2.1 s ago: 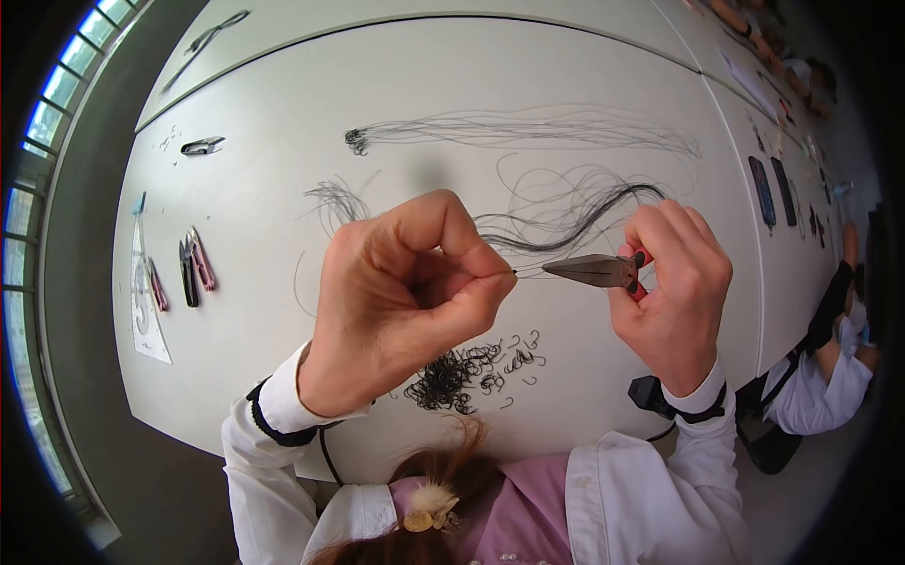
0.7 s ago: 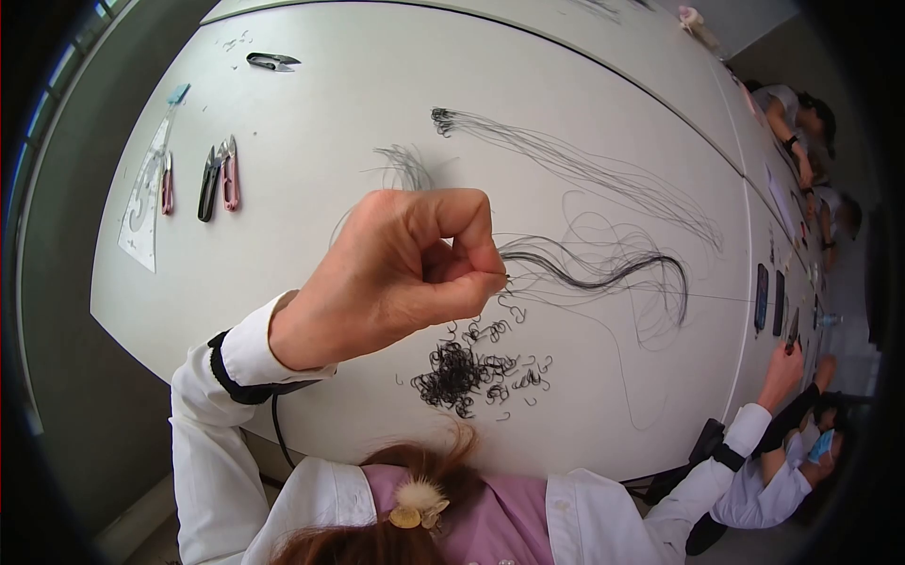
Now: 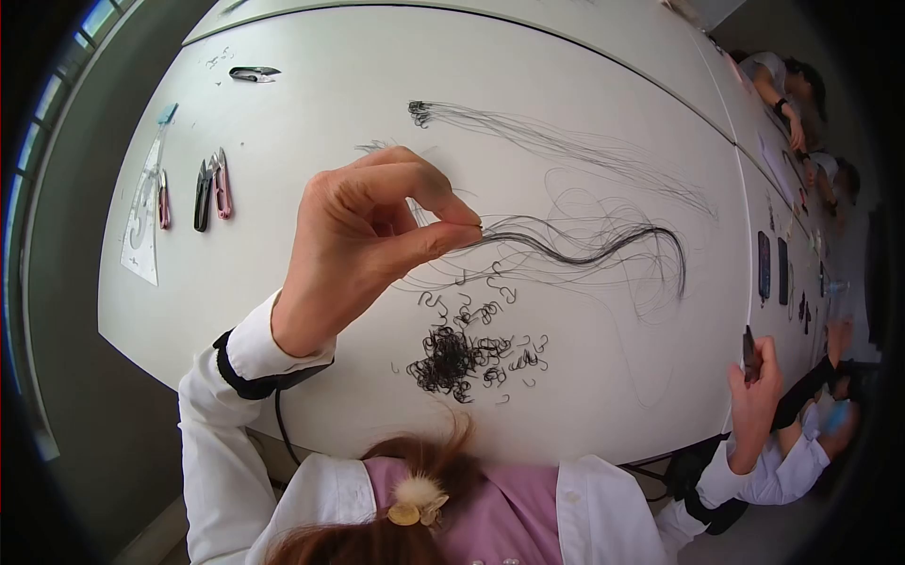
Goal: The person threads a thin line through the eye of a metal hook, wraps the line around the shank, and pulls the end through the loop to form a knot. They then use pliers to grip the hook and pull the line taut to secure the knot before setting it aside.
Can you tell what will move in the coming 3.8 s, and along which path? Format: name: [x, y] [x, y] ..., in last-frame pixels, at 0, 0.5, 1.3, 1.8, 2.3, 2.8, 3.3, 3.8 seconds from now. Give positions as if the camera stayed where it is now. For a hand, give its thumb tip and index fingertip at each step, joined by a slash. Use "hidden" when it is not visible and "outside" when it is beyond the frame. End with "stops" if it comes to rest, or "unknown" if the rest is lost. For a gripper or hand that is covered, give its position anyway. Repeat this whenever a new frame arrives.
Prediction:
red-handled pliers: [751, 366] [614, 370] [602, 357] [590, 359] stops
metal hook with tied line: [479, 227] [503, 258] [506, 279] [514, 284] [525, 308] [526, 305] hidden hidden
left hand: [464, 242]/[456, 234] [486, 273]/[473, 259] [509, 302]/[492, 247] [514, 305]/[499, 278] [490, 318]/[498, 245] [493, 308]/[509, 251] [493, 316]/[524, 277] [500, 316]/[529, 270]
right hand: [737, 365]/[753, 363] [596, 371]/[628, 358] [586, 360]/[615, 328] [582, 364]/[612, 320] [564, 336]/[555, 301] [549, 314]/[544, 303] [555, 323]/[550, 312] [549, 320]/[553, 315]

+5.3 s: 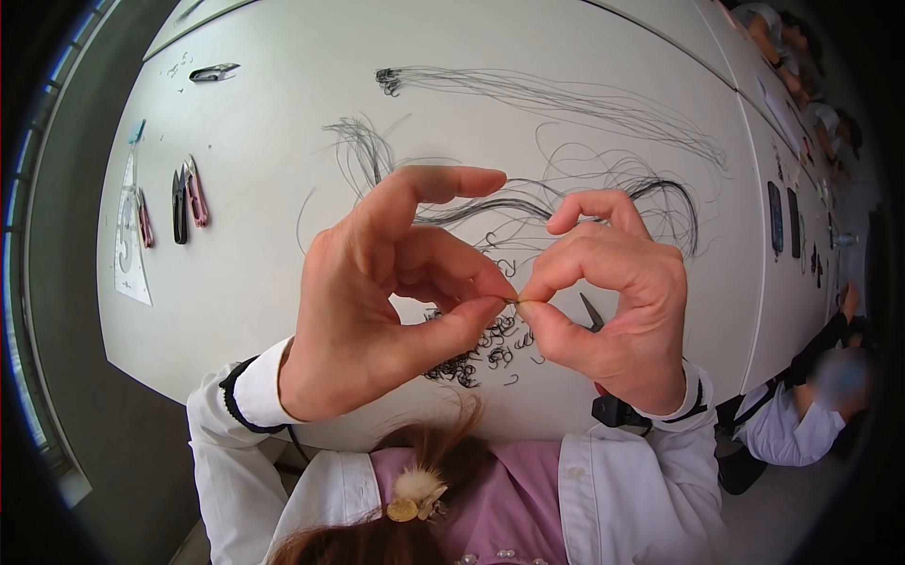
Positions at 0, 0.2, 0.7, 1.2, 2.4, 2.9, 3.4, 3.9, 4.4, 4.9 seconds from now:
metal hook with tied line: [513, 302] [515, 301] [476, 224] [399, 79] hidden hidden hidden hidden hidden hidden
thin line strand: hidden hidden hidden hidden hidden [535, 245] [521, 251] [549, 222] [580, 196] [595, 261]
left hand: [488, 316]/[475, 183] [495, 312]/[478, 187] [466, 233]/[452, 139] [394, 92]/[382, 69] [358, 107]/[359, 103] [401, 151]/[401, 149] [414, 172]/[413, 169] [426, 181]/[425, 172] [486, 211]/[468, 229] [505, 258]/[503, 252]
right hand: [543, 301]/[548, 307] [544, 299]/[548, 305] [574, 246]/[584, 254] [736, 155]/[740, 160] [543, 252]/[546, 243] [548, 249]/[553, 247] [537, 252]/[541, 251] [557, 230]/[571, 222] [681, 191]/[692, 193] [670, 220]/[677, 180]

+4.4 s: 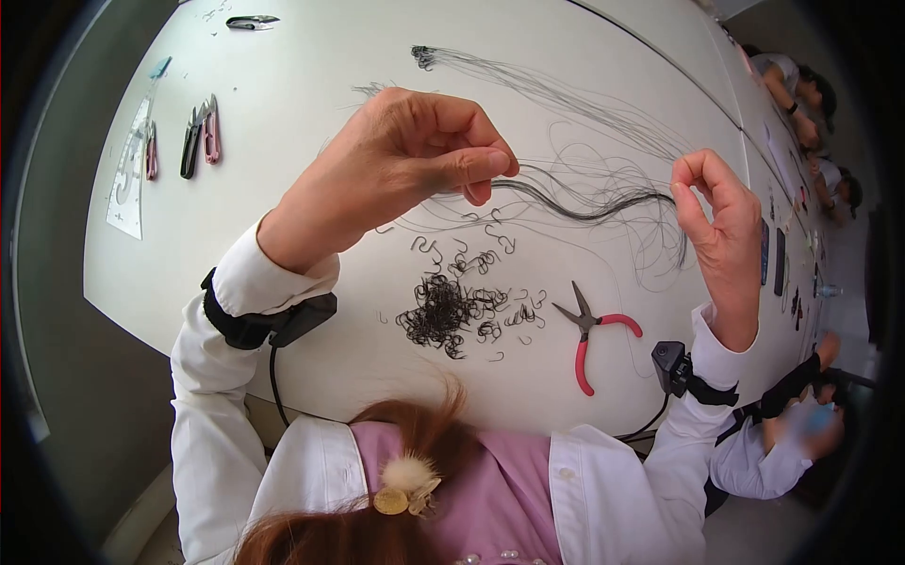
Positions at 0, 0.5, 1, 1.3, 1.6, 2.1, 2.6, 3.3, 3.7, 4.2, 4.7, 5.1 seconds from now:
small metal hook: hidden hidden hidden hidden hidden [578, 308] [566, 278] [586, 240] [601, 223] [601, 223] [603, 223] [605, 252]
thin line strand: [594, 172] [599, 238] [546, 271] [603, 208] [627, 202] [619, 229] [577, 275] [585, 235] [608, 229] [594, 232] [603, 224] [605, 245]
left hand: [516, 163]/[492, 183] [518, 221]/[518, 213] [510, 276]/[510, 269] [495, 311]/[497, 304] [525, 341]/[541, 334] [541, 316]/[573, 312] [526, 295]/[593, 307] [590, 268]/[579, 275] [591, 221]/[586, 219] [595, 211]/[585, 219] [603, 211]/[586, 232] [605, 257]/[583, 272]
right hand: [680, 187]/[690, 191] [666, 221]/[676, 185] [554, 263]/[555, 272] [609, 210]/[603, 213] [643, 201]/[636, 203] [640, 224]/[623, 228] [589, 272]/[572, 270] [610, 248]/[602, 243] [621, 239]/[635, 235] [591, 247]/[610, 237] [601, 242]/[618, 211] [607, 250]/[623, 233]

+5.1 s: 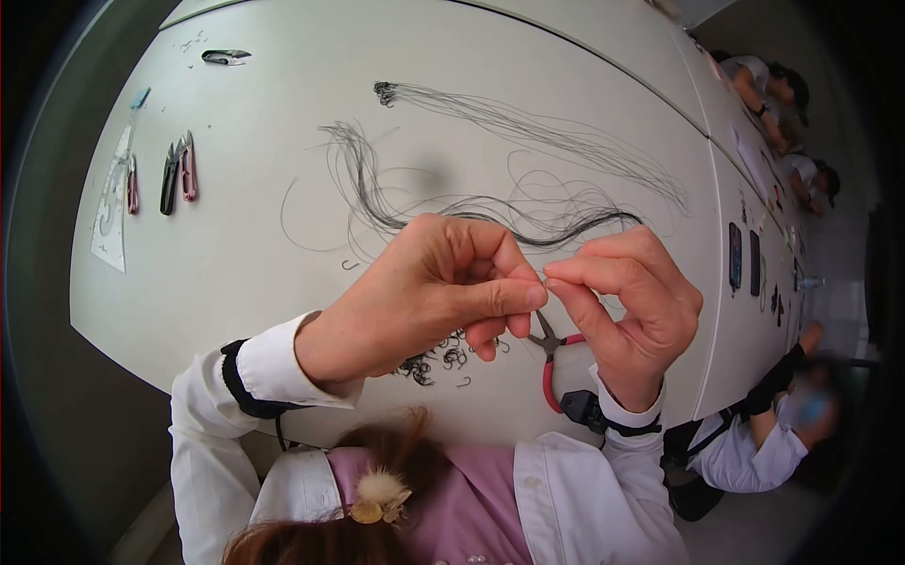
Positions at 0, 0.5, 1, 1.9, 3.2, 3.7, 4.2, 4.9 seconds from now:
small metal hook: [544, 285] [539, 295] [536, 294] [535, 281] [497, 226] [467, 232] [488, 233] [501, 245]
thin line strand: [546, 278] [544, 290] [538, 294] [538, 278] [596, 229] [587, 227] [516, 234] [509, 244]
left hand: [545, 291]/[524, 305] [536, 297]/[516, 311] [536, 306]/[520, 313] [531, 284]/[512, 293] [491, 228]/[473, 244] [455, 238]/[441, 246] [467, 245]/[455, 244] [472, 253]/[479, 246]
right hand: [552, 281]/[563, 266] [550, 288]/[552, 259] [544, 291]/[550, 282] [543, 276]/[557, 268] [731, 211]/[716, 175] [729, 206]/[743, 181] [539, 254]/[545, 198] [549, 257]/[534, 235]

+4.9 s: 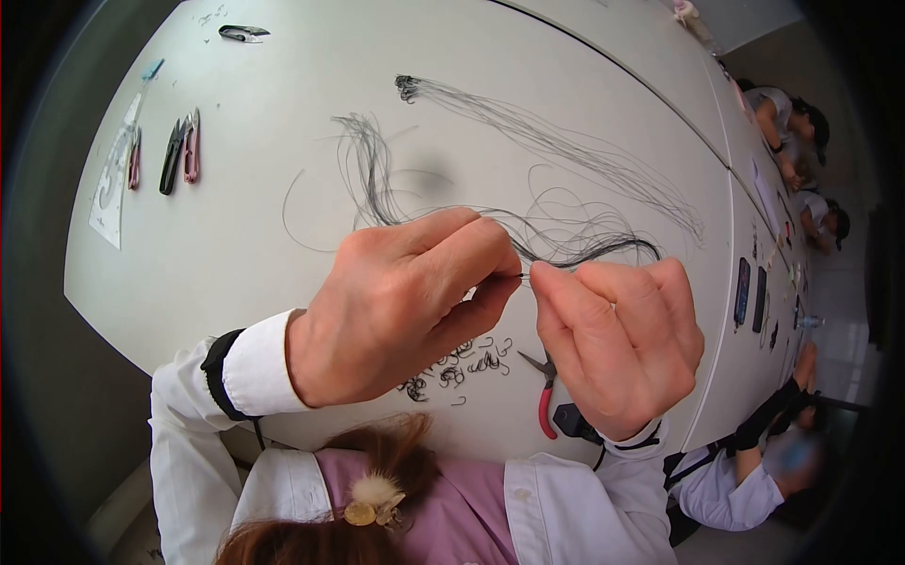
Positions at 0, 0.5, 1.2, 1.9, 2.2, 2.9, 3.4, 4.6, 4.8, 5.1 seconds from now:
small metal hook: [519, 275] [520, 278] [521, 288] [527, 286] [524, 281] [513, 276] [512, 262] [531, 312] [522, 291] [528, 302]
thin line strand: [527, 275] [526, 277] [524, 288] [530, 284] [526, 280] [505, 290] [524, 295] [534, 323] [540, 302] [533, 304]
left hand: [486, 280]/[495, 275] [486, 285]/[495, 281] [481, 305]/[493, 296] [494, 291]/[498, 282] [485, 286]/[491, 285] [484, 295]/[474, 291] [466, 265]/[479, 267] [498, 318]/[498, 315] [484, 297]/[483, 293] [495, 310]/[495, 307]
right hand: [568, 292]/[558, 270] [563, 296]/[556, 260] [534, 300]/[542, 287] [536, 288]/[545, 283] [532, 291]/[539, 280] [500, 311]/[507, 294] [554, 357]/[565, 330] [504, 296]/[504, 283] [550, 306]/[555, 278] [545, 309]/[557, 298]

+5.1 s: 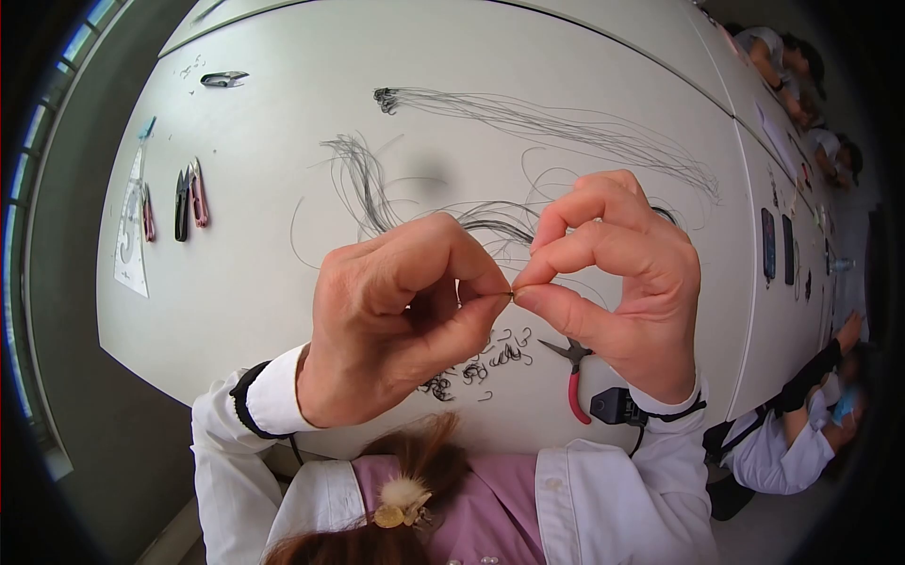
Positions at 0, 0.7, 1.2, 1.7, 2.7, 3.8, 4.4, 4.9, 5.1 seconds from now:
small metal hook: [511, 292] [513, 288] [501, 279] [484, 258] [518, 314] [528, 329] [496, 275] [517, 300] [519, 303]
thin line strand: [516, 294] [516, 286] [505, 280] [503, 296] [536, 292] [516, 305] [486, 299] [531, 299] [532, 297]
left hand: [480, 305]/[475, 302] [472, 298]/[471, 297] [478, 294]/[467, 288] [472, 264]/[446, 267] [481, 329]/[468, 328] [492, 335]/[477, 344] [459, 289]/[456, 292] [481, 313]/[475, 315] [484, 314]/[479, 317]
right hand: [534, 297]/[539, 285] [528, 301]/[535, 279] [516, 287]/[526, 276] [469, 320]/[483, 270] [534, 277]/[544, 261] [509, 302]/[509, 302] [516, 349]/[493, 328] [556, 304]/[553, 285] [556, 295]/[557, 275]

